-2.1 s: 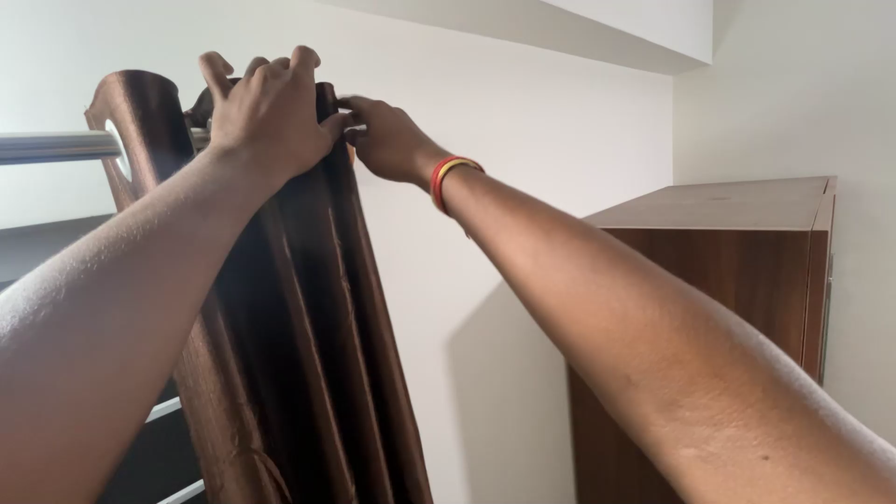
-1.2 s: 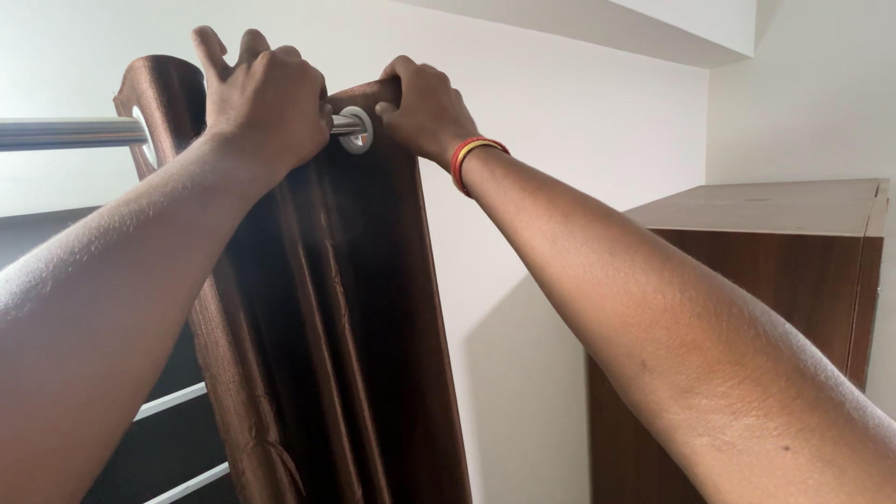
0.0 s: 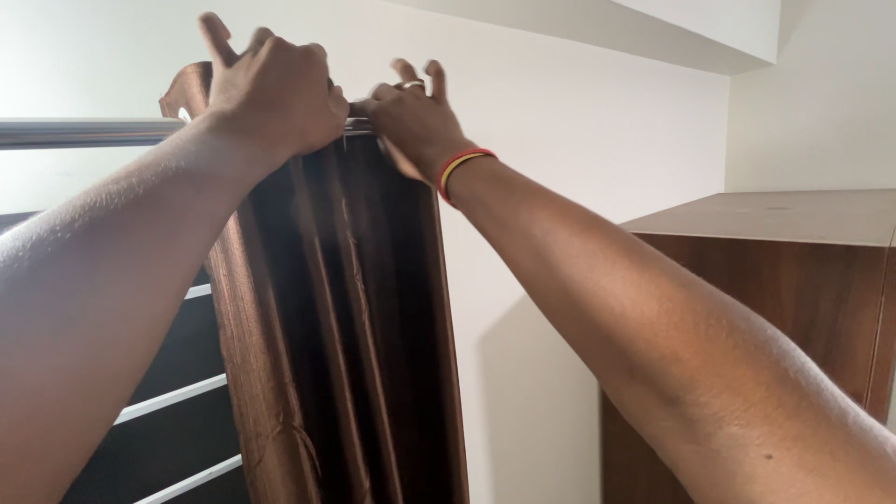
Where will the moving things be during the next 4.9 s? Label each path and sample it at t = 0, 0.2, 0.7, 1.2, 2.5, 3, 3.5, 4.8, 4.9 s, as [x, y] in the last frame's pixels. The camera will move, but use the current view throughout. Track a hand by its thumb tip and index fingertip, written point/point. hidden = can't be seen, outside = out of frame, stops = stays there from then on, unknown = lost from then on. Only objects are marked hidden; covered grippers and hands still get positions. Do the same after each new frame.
brown eyelet curtain panel: [333, 294] [331, 293] [338, 295] [329, 285] [342, 289] [347, 291] [349, 287] [362, 289] [360, 289]
left hand: [332, 91]/[306, 85] [324, 92]/[324, 89] [324, 118]/[319, 67] [341, 127]/[356, 102] [333, 114]/[325, 69] [310, 113]/[301, 105] [314, 122]/[313, 95] [281, 111]/[299, 77] [279, 110]/[297, 76]
right hand: [396, 129]/[352, 108] [372, 128]/[337, 74] [387, 95]/[381, 54] [395, 119]/[386, 79] [390, 110]/[393, 120] [407, 115]/[401, 121] [413, 118]/[407, 124] [379, 114]/[376, 105] [374, 113]/[368, 98]

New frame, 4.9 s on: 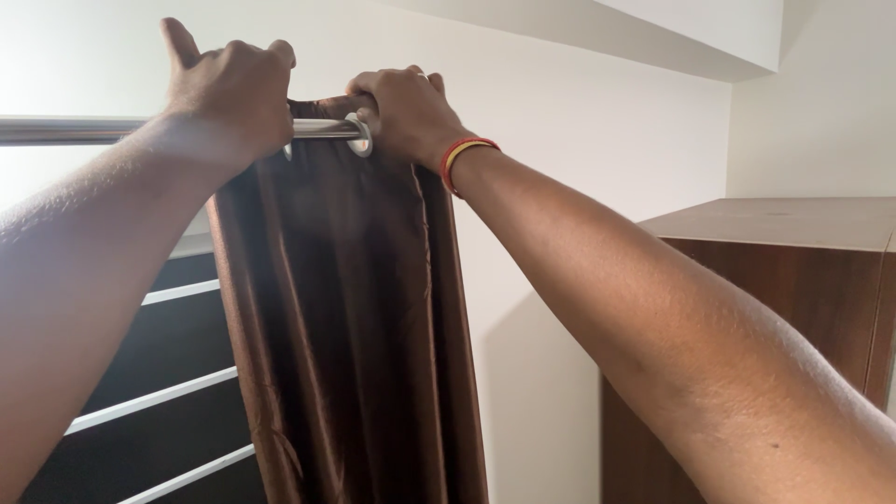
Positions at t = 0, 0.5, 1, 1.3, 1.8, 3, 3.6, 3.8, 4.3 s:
brown eyelet curtain panel: [343, 297] [344, 299] [340, 301] [355, 303] [349, 303] [333, 312] [346, 309] [345, 308] [295, 302]
left hand: [258, 110]/[278, 75] [254, 126]/[251, 120] [249, 121]/[241, 124] [282, 109]/[264, 110] [252, 115]/[258, 104] [209, 117]/[192, 95] [221, 115]/[183, 79] [253, 122]/[260, 55] [239, 110]/[210, 48]
right hand: [356, 114]/[351, 99] [363, 114]/[369, 113] [370, 119]/[369, 108] [376, 118]/[380, 119] [312, 130]/[291, 75] [310, 133]/[305, 103] [304, 117]/[343, 48] [287, 93]/[326, 81] [342, 88]/[343, 89]

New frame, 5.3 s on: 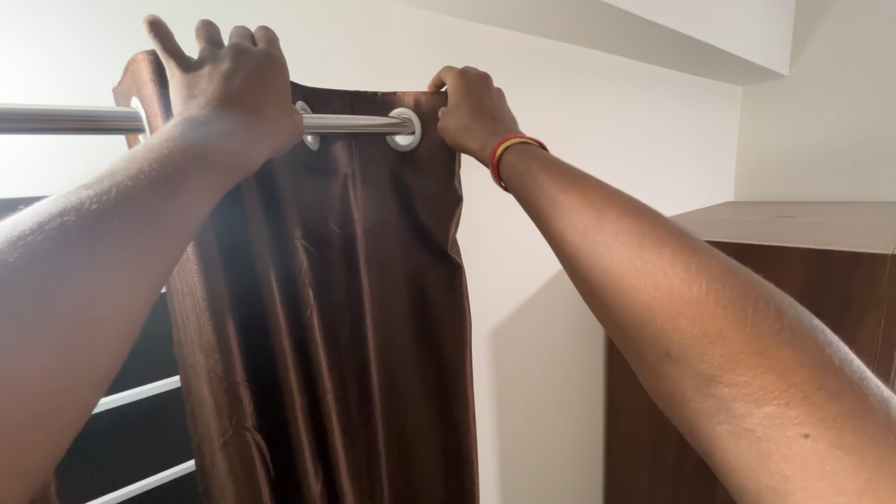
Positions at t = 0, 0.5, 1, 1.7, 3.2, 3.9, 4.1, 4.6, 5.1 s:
brown eyelet curtain panel: [319, 294] [341, 294] [346, 300] [329, 302] [331, 309] [337, 312] [336, 311] [347, 313] [352, 314]
left hand: [284, 111]/[250, 46] [304, 116]/[273, 81] [301, 113]/[267, 75] [234, 126]/[229, 112] [231, 128]/[192, 108] [191, 112]/[176, 80] [202, 100]/[183, 84] [204, 113]/[197, 75] [168, 154]/[183, 102]
right hand: [445, 113]/[436, 92] [454, 143]/[416, 103] [452, 135]/[422, 123] [326, 120]/[349, 82] [290, 118]/[278, 113] [297, 109]/[281, 112] [275, 115]/[286, 106] [274, 112]/[264, 100] [259, 140]/[238, 105]

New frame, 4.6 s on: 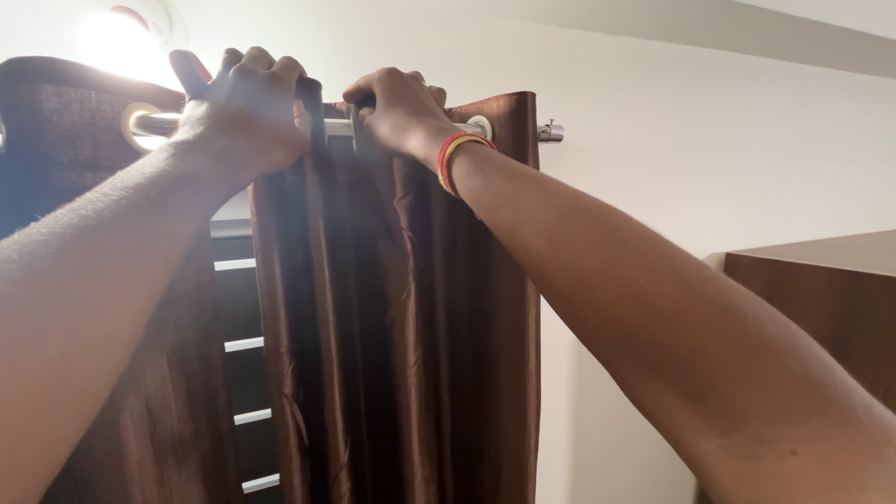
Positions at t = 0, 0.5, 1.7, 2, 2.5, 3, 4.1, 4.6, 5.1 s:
brown eyelet curtain panel: [399, 297] [405, 299] [379, 294] [370, 296] [368, 301] [367, 297] [366, 296] [363, 292] [355, 293]
brown eyelet curtain panel: [154, 343] [154, 343] [154, 343] [154, 343] [154, 343] [12, 316] outside outside outside
left hand: [292, 110]/[292, 78] [264, 145]/[280, 101] [240, 115]/[234, 76] [214, 111]/[191, 40] [217, 131]/[183, 69] [178, 113]/[171, 58] [115, 110]/[154, 99] [111, 99]/[88, 93] [70, 95]/[61, 68]
right hand: [349, 109]/[344, 98] [336, 133]/[324, 102] [290, 97]/[277, 82] [268, 108]/[256, 97] [271, 126]/[222, 80] [180, 91]/[212, 78] [166, 90]/[177, 85] [132, 82]/[136, 46] [118, 75]/[105, 41]

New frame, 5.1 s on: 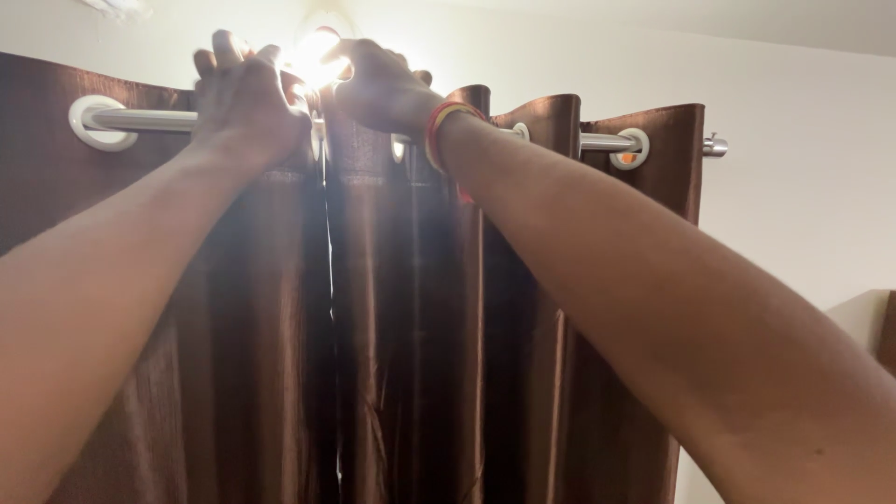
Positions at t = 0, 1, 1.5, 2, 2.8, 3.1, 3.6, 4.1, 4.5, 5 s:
brown eyelet curtain panel: [507, 301] [500, 300] [493, 302] [486, 307] [476, 295] [492, 284] [491, 272] [480, 279] [496, 279] [514, 282]
brown eyelet curtain panel: [182, 308] [148, 323] [161, 325] [205, 322] [431, 168] stops
left hand: [291, 106]/[284, 83] [306, 93]/[310, 65] [320, 136]/[288, 68] [327, 148]/[288, 78] [320, 150]/[323, 141] [396, 137]/[405, 101] [471, 125]/[457, 60] [443, 128]/[424, 71] [464, 130]/[473, 79] [450, 163]/[479, 120]
right hand: [334, 89]/[322, 60] [306, 91]/[335, 103] [367, 131]/[397, 124] [420, 105]/[425, 107] [513, 123]/[537, 106] [619, 76]/[604, 67] [593, 123]/[576, 104] [563, 107]/[546, 97] [616, 140]/[600, 112] [656, 129]/[648, 126]

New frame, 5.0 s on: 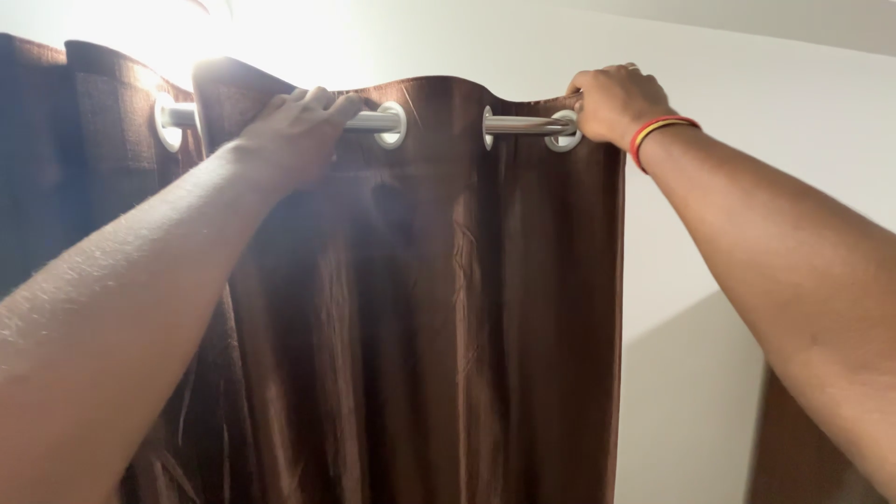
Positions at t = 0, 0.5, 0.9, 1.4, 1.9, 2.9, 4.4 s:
brown eyelet curtain panel: [420, 291] [437, 294] [441, 295] [438, 297] [445, 292] [431, 295] [446, 294]
left hand: [328, 155]/[359, 102] [510, 107]/[481, 52] [444, 91]/[410, 70] [414, 89]/[386, 65] [314, 92]/[310, 77] [285, 129]/[262, 97] [177, 103]/[163, 59]
right hand: [580, 106]/[574, 102] [636, 93]/[590, 72] [634, 95]/[632, 100] [595, 93]/[615, 105] [564, 97]/[559, 86] [419, 77]/[440, 87] [233, 85]/[276, 76]

